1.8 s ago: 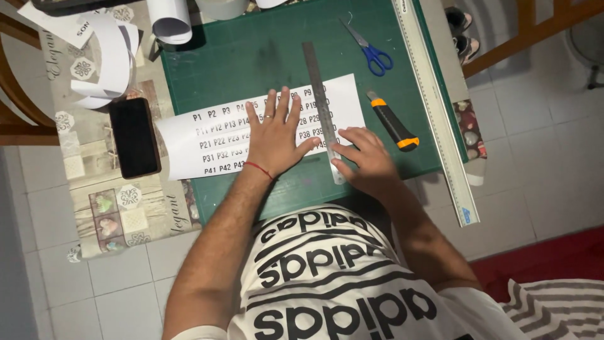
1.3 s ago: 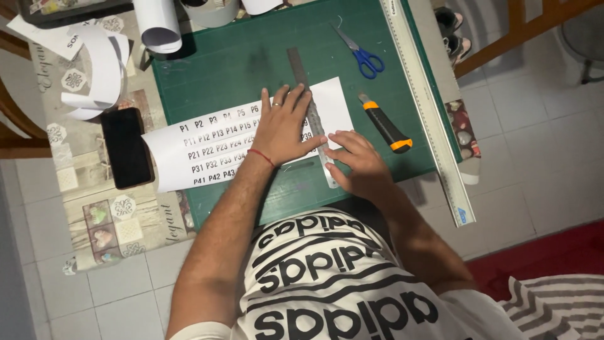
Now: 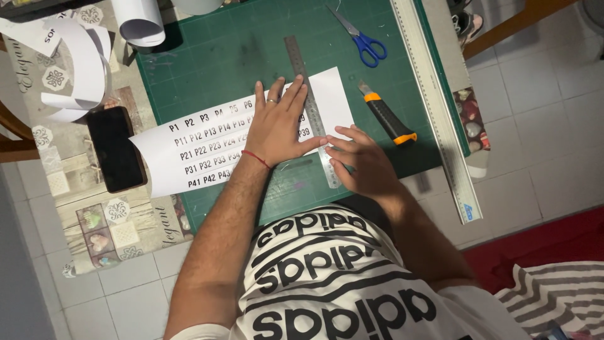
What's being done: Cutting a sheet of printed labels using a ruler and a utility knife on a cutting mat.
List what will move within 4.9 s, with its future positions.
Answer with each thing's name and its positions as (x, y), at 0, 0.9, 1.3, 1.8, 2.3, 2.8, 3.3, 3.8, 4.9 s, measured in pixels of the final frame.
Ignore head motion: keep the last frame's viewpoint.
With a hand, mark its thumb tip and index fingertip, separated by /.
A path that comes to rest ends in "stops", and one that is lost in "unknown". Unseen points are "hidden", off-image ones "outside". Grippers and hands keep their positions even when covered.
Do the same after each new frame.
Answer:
printed label sheet: (243, 135) (244, 135) (244, 136) (244, 135) (244, 135) (244, 136) (244, 134) (244, 134) (306, 124)
short steel ruler: (312, 112) (312, 112) (313, 111) (313, 111) (313, 112) (312, 112) (313, 111) (312, 113) (374, 101)
black and orange utility knife: (389, 116) (389, 116) (389, 116) (389, 116) (389, 116) (389, 116) (385, 118) (389, 106) (435, 92)
left hand: (329, 143)/(305, 88) (330, 150)/(305, 89) (329, 153)/(305, 89) (330, 153)/(305, 89) (327, 153)/(306, 89) (327, 152)/(305, 92) (329, 154)/(305, 93) (332, 156)/(304, 93) (391, 143)/(365, 82)
right hand: (329, 161)/(324, 152) (331, 164)/(331, 156) (332, 163)/(330, 159) (332, 162)/(331, 158) (331, 162)/(331, 157) (333, 164)/(330, 156) (379, 131)/(387, 117) (381, 121)/(385, 115) (411, 112)/(423, 110)

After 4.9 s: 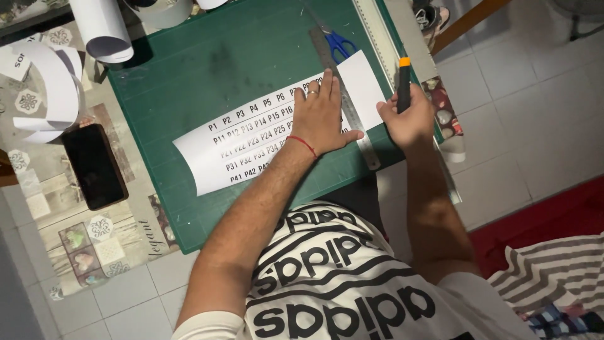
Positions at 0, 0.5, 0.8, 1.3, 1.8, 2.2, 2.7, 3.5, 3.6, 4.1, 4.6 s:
black and orange utility knife: (404, 85) (357, 29) (340, 12) (396, 102) (381, 122) stops
blue-handled scissors: (333, 39) (335, 36) (340, 35) (348, 33) stops
right hand: (383, 106)/(394, 103) (344, 47)/(362, 37) (342, 28)/(355, 16) (382, 116)/(386, 120) (372, 141)/(376, 137) stops

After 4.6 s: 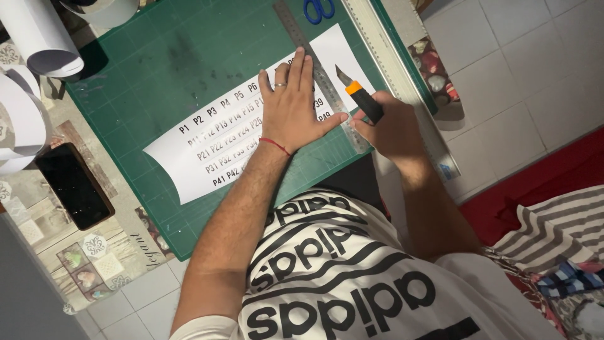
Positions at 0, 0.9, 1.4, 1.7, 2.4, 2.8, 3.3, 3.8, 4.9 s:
printed label sheet: (258, 118) (258, 117) (256, 117) (256, 117) (258, 116) (258, 116) (257, 116) (245, 121) (246, 125)
black and orange utility knife: (362, 100) (361, 99) (351, 82) (339, 71) (336, 65) (335, 67) (335, 74) (349, 99) (404, 120)
right hand: (354, 121)/(362, 119) (352, 121)/(362, 119) (359, 103)/(359, 82) (341, 87)/(341, 56) (339, 80)/(338, 49) (338, 82)/(337, 52) (338, 90)/(337, 60) (355, 118)/(353, 88) (396, 142)/(403, 112)

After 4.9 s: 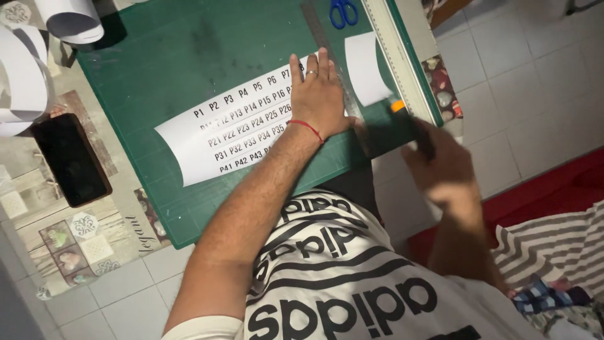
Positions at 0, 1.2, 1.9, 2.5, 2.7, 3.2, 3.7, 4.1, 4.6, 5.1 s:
short steel ruler: (338, 79) (341, 83) (338, 83) (330, 90) stops
black and orange utility knife: (415, 129) outside (379, 122) (366, 135) (367, 135) (368, 136) (367, 138) (368, 137) (370, 127) (370, 127)
blank white paper offcut: (365, 69) outside (248, 2) stops
left hand: (360, 123)/(332, 61) (361, 125)/(332, 61) (360, 125)/(327, 64) (351, 123)/(320, 77) (348, 127)/(319, 64) (347, 130)/(317, 70) (345, 129)/(315, 62) stops
right hand: (406, 149)/(414, 122) (335, 9)/(351, 18) (358, 130)/(373, 124) (361, 143)/(353, 122) (359, 140)/(362, 134) (355, 142)/(368, 133) (361, 139)/(369, 134) (353, 140)/(368, 134) (354, 145)/(361, 119) (356, 145)/(363, 121)

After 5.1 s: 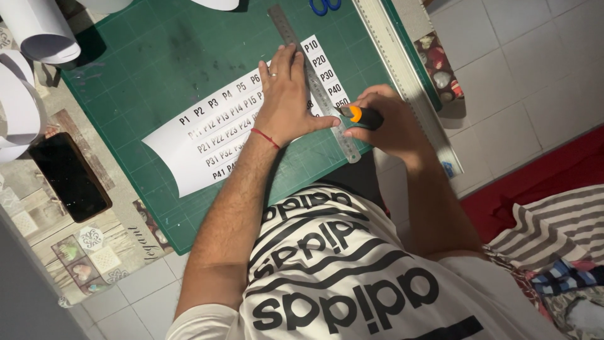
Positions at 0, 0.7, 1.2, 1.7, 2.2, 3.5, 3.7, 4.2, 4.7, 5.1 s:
black and orange utility knife: (363, 117) (362, 116) (343, 77) (324, 66) (323, 66) (335, 98) (340, 105) (352, 120) (356, 134) (358, 138)
right hand: (350, 137)/(355, 112) (348, 137)/(355, 114) (349, 97)/(345, 72) (329, 81)/(325, 50) (328, 82)/(324, 50) (342, 114)/(337, 85) (347, 120)/(342, 89) (355, 139)/(353, 104) (362, 155)/(360, 120) (366, 160)/(362, 125)

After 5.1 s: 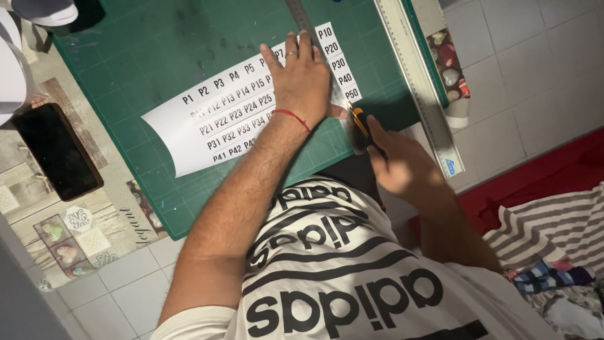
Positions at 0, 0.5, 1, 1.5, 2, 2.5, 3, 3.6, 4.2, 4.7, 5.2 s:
short steel ruler: (325, 69) (325, 71) (325, 70) (322, 72) (320, 75) (315, 77) (310, 81) stops
black and orange utility knife: (366, 131) (374, 140) (381, 108) (372, 108) (369, 105) (361, 108) stops
left hand: (348, 119)/(312, 48) (350, 119)/(312, 48) (350, 116)/(313, 47) (337, 107)/(312, 49) (339, 107)/(312, 50) (333, 105)/(303, 54) (325, 112)/(298, 52) stops
right hand: (372, 154)/(371, 118) (380, 159)/(377, 127) (367, 128)/(377, 120) (356, 131)/(369, 121) (353, 133)/(367, 122) (349, 134)/(359, 125) stops

